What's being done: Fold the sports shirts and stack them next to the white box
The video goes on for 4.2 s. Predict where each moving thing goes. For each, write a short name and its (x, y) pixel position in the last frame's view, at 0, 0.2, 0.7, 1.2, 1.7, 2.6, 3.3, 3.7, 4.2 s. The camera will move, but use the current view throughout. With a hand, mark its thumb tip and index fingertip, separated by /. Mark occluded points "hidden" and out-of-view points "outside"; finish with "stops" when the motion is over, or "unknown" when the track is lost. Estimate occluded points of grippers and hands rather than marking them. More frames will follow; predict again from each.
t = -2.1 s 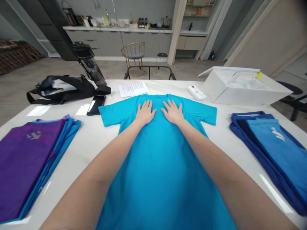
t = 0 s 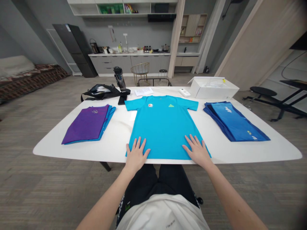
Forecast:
left hand: (149, 149)/(145, 139) (149, 151)/(145, 141) (156, 142)/(154, 132) (157, 141)/(156, 132) (158, 128)/(156, 121) (156, 113)/(153, 109) (156, 114)/(153, 109) (146, 105)/(142, 102) (152, 101)/(149, 98)
right hand: (184, 146)/(186, 136) (186, 147)/(189, 137) (176, 142)/(177, 132) unknown

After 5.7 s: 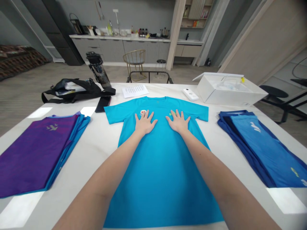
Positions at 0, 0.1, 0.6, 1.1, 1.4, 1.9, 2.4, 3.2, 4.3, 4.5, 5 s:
turquoise sports T-shirt: (160, 139) (160, 139) (160, 139) (160, 139) (160, 139) (160, 139) (160, 139) (160, 139) (163, 147) (162, 146) (166, 145)

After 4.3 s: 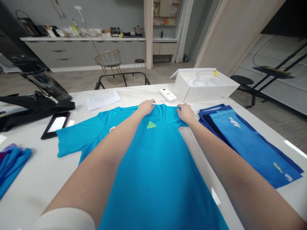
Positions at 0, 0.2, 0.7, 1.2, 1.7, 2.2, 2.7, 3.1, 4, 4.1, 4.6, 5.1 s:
turquoise sports T-shirt: (146, 160) (145, 159) (147, 159) (143, 159) (140, 157) (134, 158) (131, 158) (131, 161) (123, 164) (124, 163) (122, 168) (121, 169)
left hand: (154, 106)/(154, 103) (157, 105)/(157, 104) (153, 101)/(155, 101) (125, 118)/(124, 120) (124, 125)/(123, 126) (106, 118)/(105, 114) (120, 137)/(124, 131) (132, 170)/(137, 161) outside outside outside outside
right hand: (178, 109)/(178, 106) (182, 107)/(181, 107) (176, 106)/(178, 109) (137, 112)/(134, 111) (143, 104)/(144, 103) (138, 105)/(140, 101) (133, 132)/(134, 131) (142, 169)/(142, 168) outside outside outside outside

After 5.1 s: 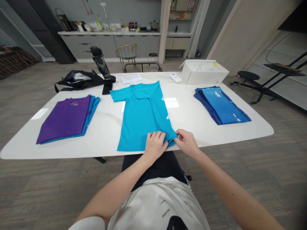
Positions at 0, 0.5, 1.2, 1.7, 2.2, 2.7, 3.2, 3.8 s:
left hand: (166, 140)/(165, 137) (150, 141)/(154, 139) (152, 143)/(152, 143) (150, 130)/(150, 128) (140, 96)/(140, 95) (137, 87)/(135, 88) (126, 88)/(124, 88) (117, 89)/(116, 89)
right hand: (176, 137)/(175, 138) (176, 143)/(171, 140) (172, 140)/(173, 144) (168, 124)/(167, 124) (161, 97)/(160, 97) (158, 84)/(158, 84) (151, 81)/(151, 81) (132, 86)/(132, 86)

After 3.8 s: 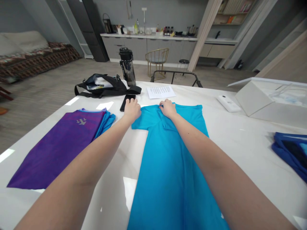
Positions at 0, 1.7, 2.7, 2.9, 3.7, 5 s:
turquoise sports T-shirt: (174, 150) (186, 157) (187, 158) (187, 162) (194, 182) outside
right hand: (160, 106)/(159, 106) (205, 105)/(205, 106) (193, 122)/(192, 117) (194, 129)/(192, 124) (176, 181)/(169, 173) outside

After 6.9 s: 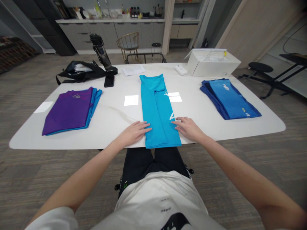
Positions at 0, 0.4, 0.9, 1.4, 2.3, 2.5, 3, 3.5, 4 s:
turquoise sports T-shirt: (158, 107) (157, 107) (157, 100) (156, 98) (154, 82) (154, 89) stops
left hand: (144, 134)/(152, 131) (146, 141)/(152, 139) (149, 114)/(150, 116) (152, 99)/(149, 100) (148, 66)/(148, 67) (145, 75)/(144, 74) (145, 76)/(146, 71) (153, 80)/(151, 77) (154, 84)/(153, 82)
right hand: (176, 128)/(172, 124) (181, 133)/(176, 133) (178, 115)/(176, 116) (166, 99)/(169, 102) (163, 67)/(163, 70) (161, 72)/(161, 74) (159, 75)/(160, 73) (156, 79)/(160, 76) (155, 84)/(155, 81)

